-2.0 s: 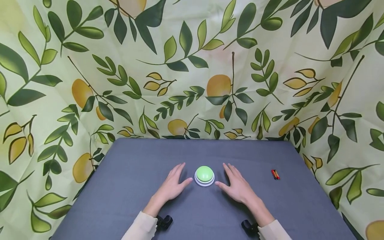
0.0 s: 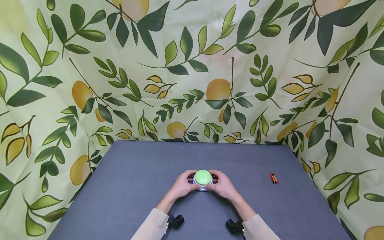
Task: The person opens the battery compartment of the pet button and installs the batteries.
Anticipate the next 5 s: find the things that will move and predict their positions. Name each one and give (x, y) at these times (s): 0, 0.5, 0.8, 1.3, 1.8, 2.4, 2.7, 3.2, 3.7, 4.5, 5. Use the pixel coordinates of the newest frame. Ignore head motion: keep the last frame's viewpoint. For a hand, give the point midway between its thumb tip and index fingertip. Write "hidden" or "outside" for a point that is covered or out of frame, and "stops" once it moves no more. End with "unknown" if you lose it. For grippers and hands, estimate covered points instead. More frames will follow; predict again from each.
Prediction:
right hand: (208, 180) (208, 179) (208, 177) (207, 178) (206, 179) (209, 175) (211, 173) (213, 172) (213, 173) (211, 173) (209, 178)

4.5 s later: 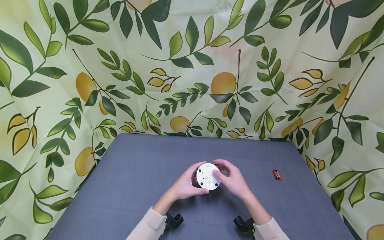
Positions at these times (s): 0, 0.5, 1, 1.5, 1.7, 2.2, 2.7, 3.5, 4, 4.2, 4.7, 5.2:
white battery cover: (209, 169) (211, 170) (211, 172) (212, 172) (212, 172) (212, 173) (213, 172) (213, 170) (214, 169) (215, 168) (218, 169) (225, 166)
right hand: (215, 168) (212, 173) (211, 175) (212, 175) (212, 176) (212, 176) (214, 175) (214, 173) (215, 171) (216, 171) (220, 169) (226, 166)

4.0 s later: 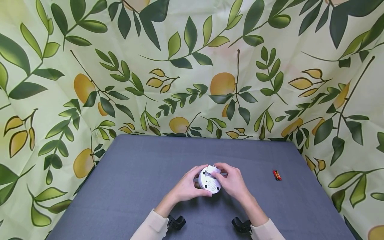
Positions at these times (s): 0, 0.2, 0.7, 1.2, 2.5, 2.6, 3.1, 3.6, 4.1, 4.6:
white battery cover: (214, 170) (214, 169) (217, 169) (224, 167) (243, 163) (243, 164) (245, 168) stops
right hand: (215, 172) (216, 172) (219, 170) (226, 167) (246, 163) (247, 164) (248, 169) (250, 170) (258, 169) (272, 169)

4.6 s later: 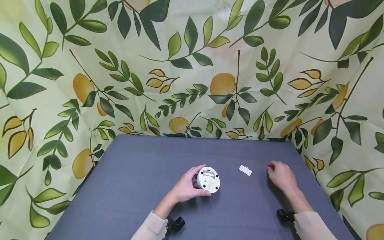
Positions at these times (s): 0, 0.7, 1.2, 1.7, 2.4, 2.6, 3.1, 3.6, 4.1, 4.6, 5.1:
red and black battery: hidden (276, 173) (276, 172) (276, 172) (272, 166) (269, 165) (259, 166) (248, 166) (238, 167) (229, 167) (221, 170)
right hand: (272, 169) (282, 172) (280, 174) (280, 176) (275, 169) (271, 168) (261, 168) (249, 168) (239, 170) (229, 171) (220, 174)

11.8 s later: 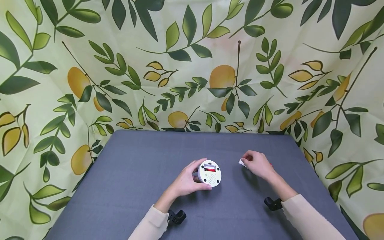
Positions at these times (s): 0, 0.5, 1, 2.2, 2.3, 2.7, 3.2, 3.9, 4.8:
red and black battery: hidden hidden hidden (267, 167) (266, 167) (260, 167) (252, 168) (239, 168) (226, 167)
right hand: (246, 161) (262, 159) (272, 162) (272, 170) (270, 170) (263, 171) (255, 172) (242, 172) (227, 171)

